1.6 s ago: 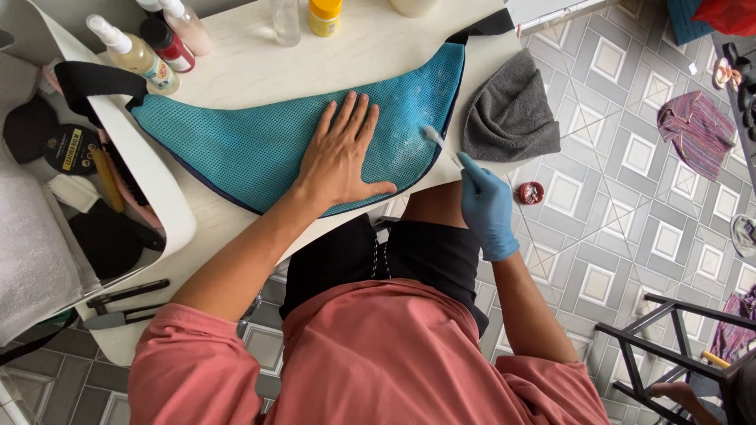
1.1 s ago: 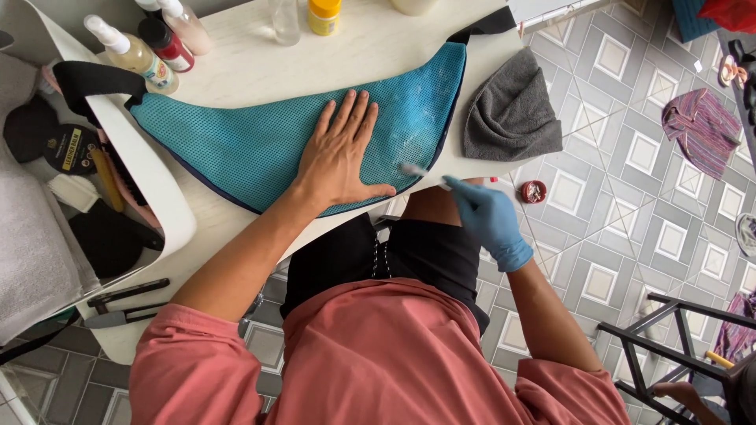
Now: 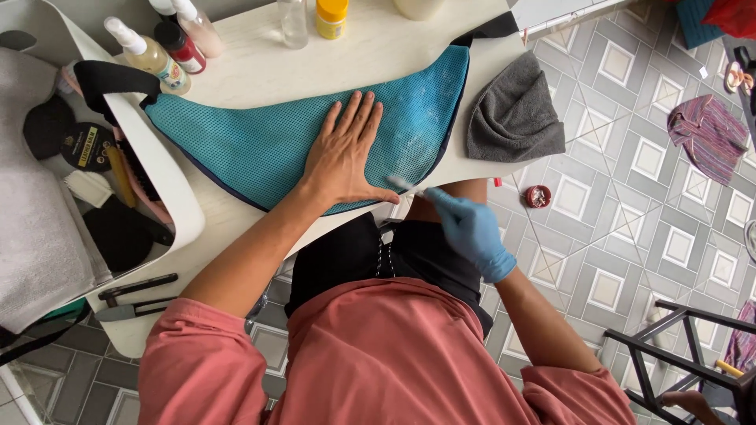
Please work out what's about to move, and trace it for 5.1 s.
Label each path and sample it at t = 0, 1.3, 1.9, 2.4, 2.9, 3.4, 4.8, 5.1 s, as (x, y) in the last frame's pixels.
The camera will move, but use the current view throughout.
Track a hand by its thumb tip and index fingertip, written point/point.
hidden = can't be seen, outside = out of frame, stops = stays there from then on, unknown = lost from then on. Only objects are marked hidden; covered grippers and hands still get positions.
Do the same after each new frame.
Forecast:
white toothbrush: (417, 191) (467, 86) outside (455, 78) (453, 127) (440, 159) (455, 179) (444, 166)
left hand: (401, 206)/(380, 106) (401, 204)/(379, 104) (401, 199)/(376, 102) (405, 170)/(375, 102) (404, 176)/(371, 99) unknown
right hand: (442, 203)/(433, 185) (483, 106)/(476, 89) outside (477, 93)/(462, 76) (469, 151)/(458, 131) (457, 179)/(447, 157) (477, 186)/(463, 173) (470, 166)/(455, 160)

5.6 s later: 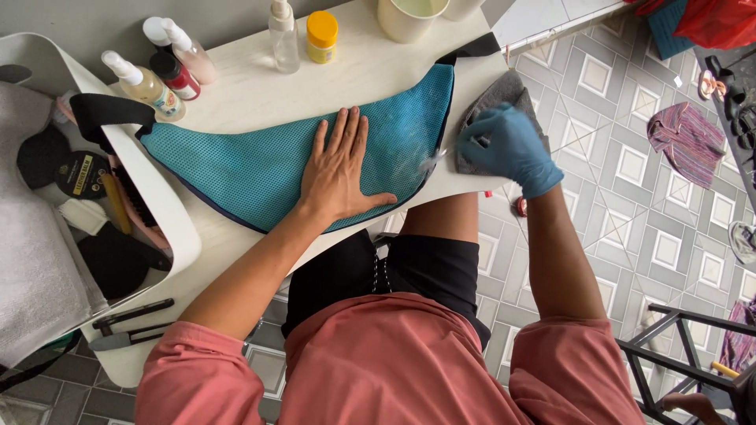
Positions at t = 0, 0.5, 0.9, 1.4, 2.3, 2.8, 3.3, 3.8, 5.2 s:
white toothbrush: (448, 150) (442, 151) (452, 154) (438, 166) (441, 166) (426, 172) (443, 147) (458, 151) outside
right hand: (458, 147)/(459, 143) (449, 154)/(454, 146) (459, 154)/(464, 147) (444, 164)/(445, 156) (452, 166)/(454, 160) (439, 164)/(440, 158) (449, 153)/(451, 148) (476, 165)/(466, 150) (471, 4)/outside

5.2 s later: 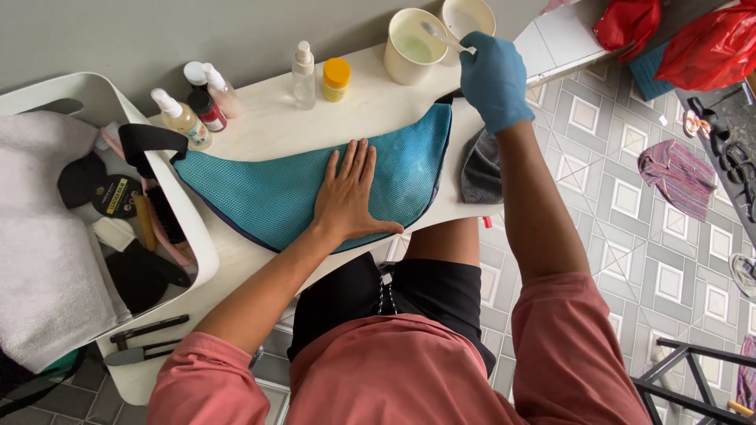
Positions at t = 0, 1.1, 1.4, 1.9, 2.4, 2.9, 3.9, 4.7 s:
white toothbrush: (455, 45) (413, 185) (407, 176) (415, 160) (426, 141) (417, 151) (412, 176) (424, 171)
left hand: (404, 231)/(371, 146) (405, 213)/(366, 143) stops
right hand: (467, 56)/(462, 46) (432, 195)/(422, 180) (427, 186)/(416, 170) (426, 175)/(419, 162) (430, 169)/(421, 152) (430, 168)/(420, 153) (432, 183)/(422, 170) (439, 194)/(430, 179)

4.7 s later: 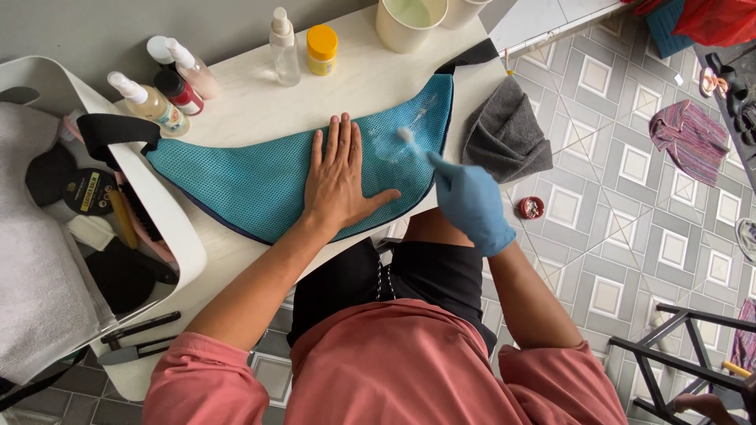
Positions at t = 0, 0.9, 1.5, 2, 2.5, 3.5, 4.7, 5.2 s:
white toothbrush: (421, 151) (416, 185) (414, 205) (447, 189) (433, 203) (438, 171) (416, 135) (402, 139)
left hand: (403, 196)/(356, 125) (375, 165)/(358, 124) stops
right hand: (437, 176)/(427, 159) (434, 210)/(428, 189) (441, 218)/(433, 200) (460, 213)/(453, 195) (447, 224)/(438, 205) (450, 197)/(445, 177) (423, 160)/(415, 146) (413, 154)/(402, 142)

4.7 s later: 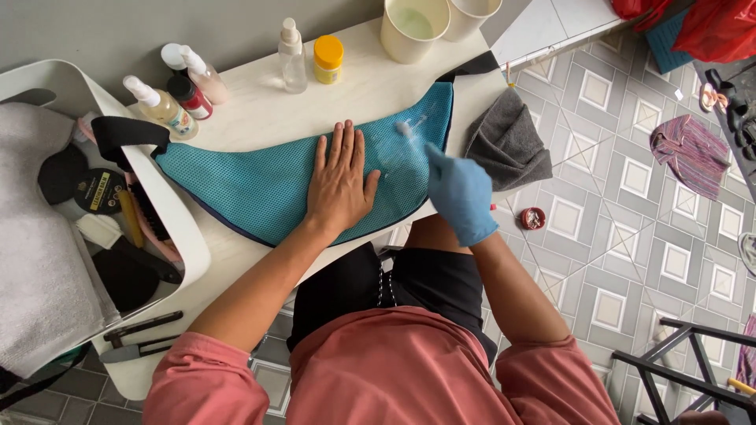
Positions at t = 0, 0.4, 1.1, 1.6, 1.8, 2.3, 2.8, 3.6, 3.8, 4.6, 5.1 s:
white toothbrush: (419, 143) (405, 147) (427, 126) (416, 135) (416, 136) (431, 141) (429, 159) (404, 201) (436, 178) (435, 206) (424, 220)
right hand: (426, 168)/(418, 154) (416, 161)/(405, 149) (425, 146)/(419, 134) (430, 149)/(421, 137) (435, 145)/(425, 135) (439, 163)/(433, 147) (442, 181)/(434, 168) (429, 216)/(421, 197) (448, 203)/(443, 183) (450, 223)/(444, 206) (446, 230)/(437, 215)

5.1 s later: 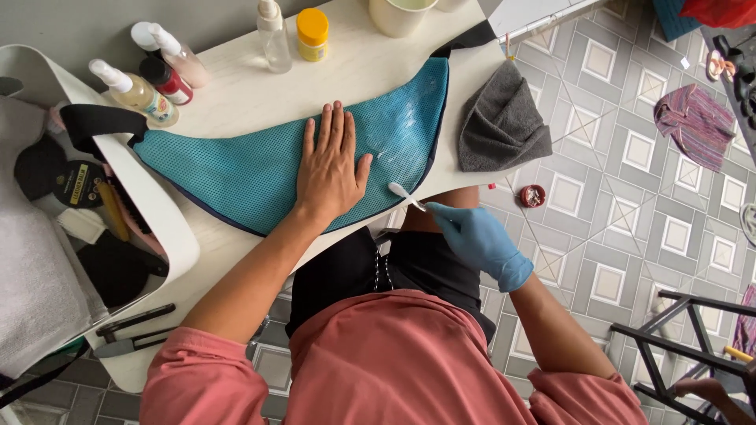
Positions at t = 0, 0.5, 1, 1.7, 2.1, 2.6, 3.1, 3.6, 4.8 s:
white toothbrush: (419, 204) (451, 31) outside (441, 159) (429, 196) (432, 193) (454, 152) (428, 173) (428, 153)
right hand: (442, 214)/(433, 199) (471, 49)/(459, 32) outside (459, 172)/(449, 157) (453, 199)/(439, 185) (459, 196)/(448, 188) (463, 157)/(461, 155) (444, 172)/(441, 168) (439, 152)/(440, 145)

